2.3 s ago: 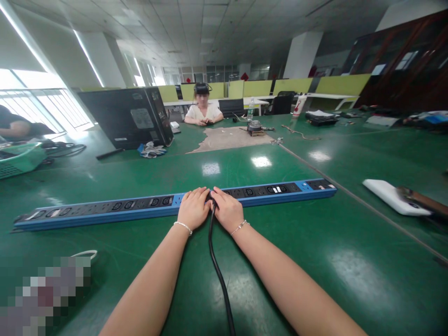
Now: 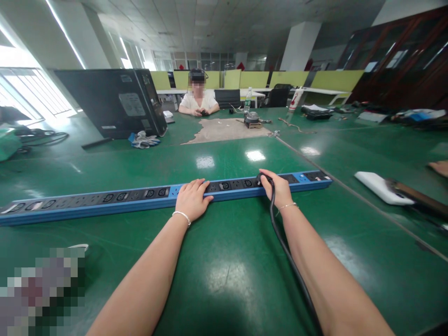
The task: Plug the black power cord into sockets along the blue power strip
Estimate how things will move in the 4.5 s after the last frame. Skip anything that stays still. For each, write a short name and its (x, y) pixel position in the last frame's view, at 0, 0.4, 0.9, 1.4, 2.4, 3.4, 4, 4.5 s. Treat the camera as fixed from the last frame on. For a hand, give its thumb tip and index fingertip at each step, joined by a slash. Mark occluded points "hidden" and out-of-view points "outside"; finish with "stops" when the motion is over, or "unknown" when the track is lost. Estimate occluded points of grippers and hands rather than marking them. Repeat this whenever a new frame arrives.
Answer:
black power cord: (285, 248) (276, 248) (279, 251) (322, 246) (312, 238) (313, 241) (335, 244) (325, 244)
right hand: (262, 177)/(259, 171) (259, 183)/(254, 175) (261, 180)/(258, 173) (301, 173)/(299, 169) (295, 176)/(292, 170) (295, 175)/(292, 171) (311, 173)/(307, 169) (305, 177)/(302, 172)

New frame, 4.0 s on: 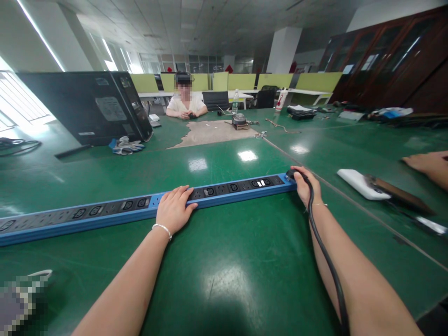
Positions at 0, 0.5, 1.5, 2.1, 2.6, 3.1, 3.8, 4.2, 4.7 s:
black power cord: (321, 244) (311, 244) (311, 244) (306, 244) (302, 246) (291, 246) (276, 247) (266, 250) (264, 251)
right hand: (295, 173)/(291, 169) (290, 178)/(287, 172) (284, 175)/(281, 170) (280, 176)/(278, 170) (279, 180)/(277, 172) unknown

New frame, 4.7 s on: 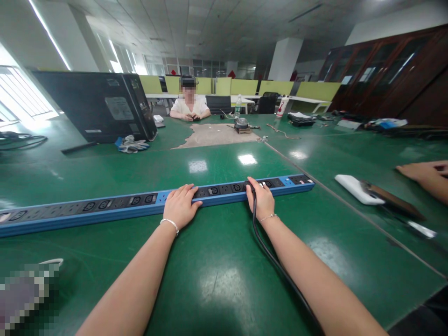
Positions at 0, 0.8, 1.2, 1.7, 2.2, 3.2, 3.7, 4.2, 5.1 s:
black power cord: (265, 248) (234, 251) (212, 253) (210, 252) (206, 254) (207, 256) (205, 253) (204, 252) (163, 261)
left hand: (199, 201)/(197, 189) (200, 201)/(198, 189) (196, 199)/(198, 189) (196, 197)/(198, 188) (197, 198)/(198, 188) (199, 194)/(206, 187) (201, 194)/(206, 188) (203, 188)/(202, 179) (162, 195)/(161, 188)
right hand: (248, 186)/(247, 178) (212, 185)/(211, 179) (200, 187)/(200, 179) (198, 187)/(199, 180) (200, 190)/(200, 182) (207, 203)/(205, 187) (208, 202)/(205, 187) (208, 202)/(206, 186) (208, 203)/(204, 189)

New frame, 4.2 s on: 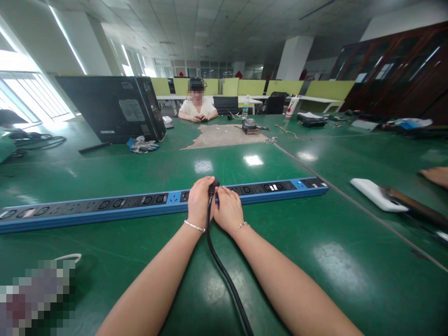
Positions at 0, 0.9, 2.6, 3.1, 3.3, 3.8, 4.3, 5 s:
black power cord: (214, 254) (172, 261) (121, 270) (131, 282) (140, 285) (151, 299) (154, 310) (146, 311)
left hand: (213, 189)/(213, 180) (172, 195)/(171, 188) (107, 186)/(97, 181) (131, 197)/(127, 190) (135, 197)/(131, 190) (123, 197)/(131, 189) (135, 198)/(136, 193) (131, 198)/(131, 194)

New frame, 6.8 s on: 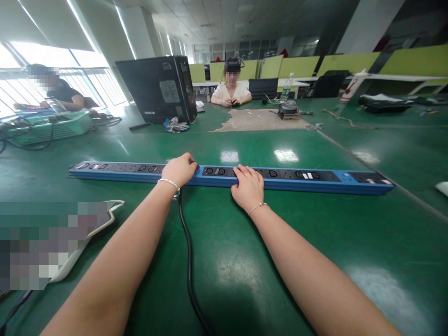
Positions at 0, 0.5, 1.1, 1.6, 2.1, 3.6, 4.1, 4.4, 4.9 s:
black power cord: (190, 248) (187, 246) (190, 251) (190, 249) (210, 245) (226, 250) (227, 243) (229, 245) (230, 242)
left hand: (195, 164)/(192, 164) (196, 165)/(193, 165) (198, 166)/(195, 165) (200, 167)/(196, 165) (220, 152)/(217, 152) (238, 167)/(232, 165) (226, 178)/(225, 166) stops
right hand: (237, 183)/(233, 169) (237, 183)/(233, 169) (237, 183)/(233, 169) (253, 184)/(255, 170) (252, 183)/(254, 170) (254, 185)/(253, 170) (231, 180)/(230, 162) (231, 175)/(228, 165) (231, 171)/(227, 164)

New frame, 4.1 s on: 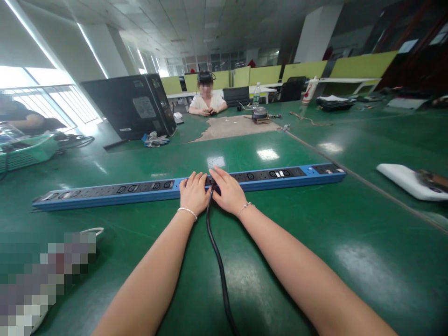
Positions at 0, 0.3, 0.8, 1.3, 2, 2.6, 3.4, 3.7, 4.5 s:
black power cord: (216, 251) (220, 253) (220, 249) (252, 241) (292, 246) (287, 250) (284, 245) (288, 241) (348, 246)
right hand: (213, 189)/(210, 171) (213, 184)/(209, 175) (213, 180)/(209, 174) (239, 160)/(237, 152) (264, 173)/(260, 167) (264, 177)/(259, 170) (263, 176)/(263, 165) (272, 166)/(272, 156) (312, 166)/(309, 162)

